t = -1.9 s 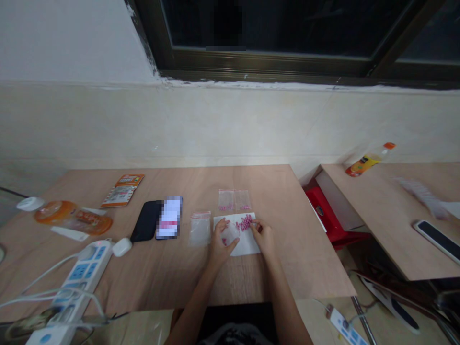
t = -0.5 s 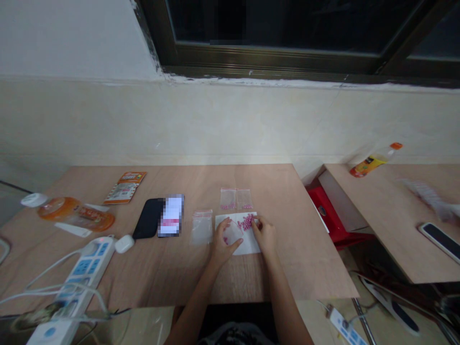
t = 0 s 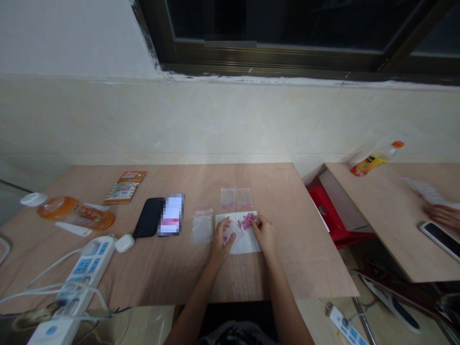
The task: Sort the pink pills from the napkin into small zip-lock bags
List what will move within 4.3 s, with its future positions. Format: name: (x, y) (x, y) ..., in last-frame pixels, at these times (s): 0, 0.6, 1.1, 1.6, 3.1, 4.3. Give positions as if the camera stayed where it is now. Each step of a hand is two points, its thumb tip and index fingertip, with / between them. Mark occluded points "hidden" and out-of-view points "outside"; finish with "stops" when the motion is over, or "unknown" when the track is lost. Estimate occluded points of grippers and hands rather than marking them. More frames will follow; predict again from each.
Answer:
left hand: (233, 233)/(229, 219) (222, 229)/(226, 220) (244, 242)/(230, 218) (241, 239)/(230, 218) stops
right hand: (252, 220)/(251, 220) (252, 219)/(251, 221) (247, 222)/(246, 225) (248, 225)/(247, 227) (240, 228)/(239, 229) (251, 224)/(251, 225)

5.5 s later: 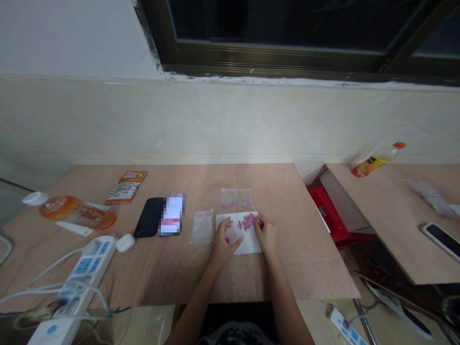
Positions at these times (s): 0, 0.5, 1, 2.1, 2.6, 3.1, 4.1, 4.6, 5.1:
small clear zip-lock bag: (233, 233) (232, 233) (232, 232) (234, 231) (237, 227) (236, 225) (236, 231) (237, 226) (239, 226)
left hand: (239, 239)/(230, 219) (239, 238)/(230, 219) (239, 238)/(230, 218) (239, 237)/(231, 217) (241, 234)/(233, 214) (243, 227)/(232, 212) (236, 221)/(235, 216) (232, 219)/(228, 212) (235, 224)/(234, 214)
right hand: (255, 220)/(254, 220) (258, 229)/(257, 230) (241, 226)/(239, 228) (255, 219)/(254, 219) (255, 220)/(254, 219) (258, 217)/(256, 218) (239, 223)/(240, 227) (244, 224)/(245, 228) (244, 223)/(243, 226)

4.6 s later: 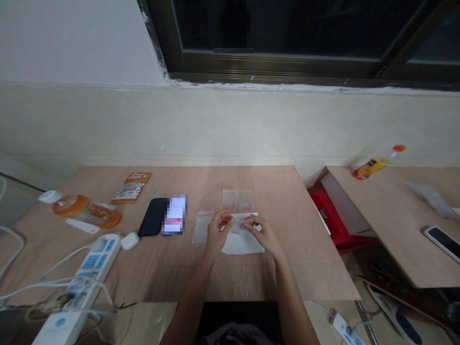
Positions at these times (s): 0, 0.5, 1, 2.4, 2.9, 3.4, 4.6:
small clear zip-lock bag: (238, 226) (240, 226) (238, 227) (231, 199) (246, 197) (239, 199) (237, 200)
left hand: (233, 219)/(230, 213) (236, 224)/(235, 215) (234, 222)/(234, 219) (224, 194)/(225, 187) (243, 189)/(246, 184) (234, 194)/(235, 187) (210, 219)/(192, 210)
right hand: (245, 224)/(245, 228) (245, 223)/(244, 226) (243, 224)/(242, 226) (265, 217)/(262, 218) stops

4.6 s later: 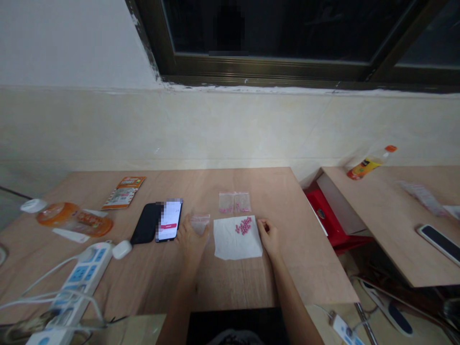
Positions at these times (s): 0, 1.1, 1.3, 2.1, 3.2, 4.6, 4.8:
small clear zip-lock bag: (201, 227) (231, 228) stops
left hand: (206, 224)/(188, 215) (239, 232)/(229, 215) stops
right hand: (260, 221)/(256, 224) (252, 221)/(251, 222) stops

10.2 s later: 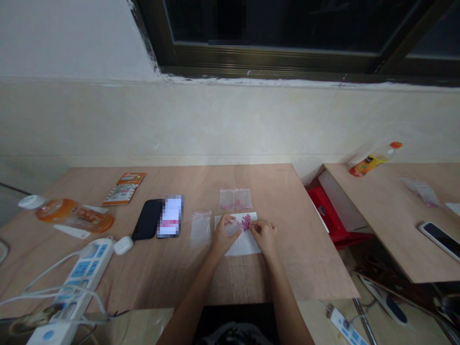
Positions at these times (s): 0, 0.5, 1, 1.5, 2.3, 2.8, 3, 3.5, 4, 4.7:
left hand: (240, 230)/(233, 213) (240, 230)/(232, 213) (240, 230)/(232, 213) (236, 225)/(229, 213) (220, 219)/(226, 213) (226, 219)/(226, 213) (230, 221)/(226, 213) (229, 222)/(228, 223) (235, 224)/(234, 225) (240, 222)/(237, 225)
right hand: (251, 224)/(250, 226) (252, 225)/(251, 226) (244, 221)/(243, 225) (250, 228)/(249, 228) (242, 221)/(239, 225) (247, 226)/(247, 228) (240, 231)/(241, 232) (242, 225)/(242, 231) (240, 224)/(241, 228) (238, 223)/(238, 228)

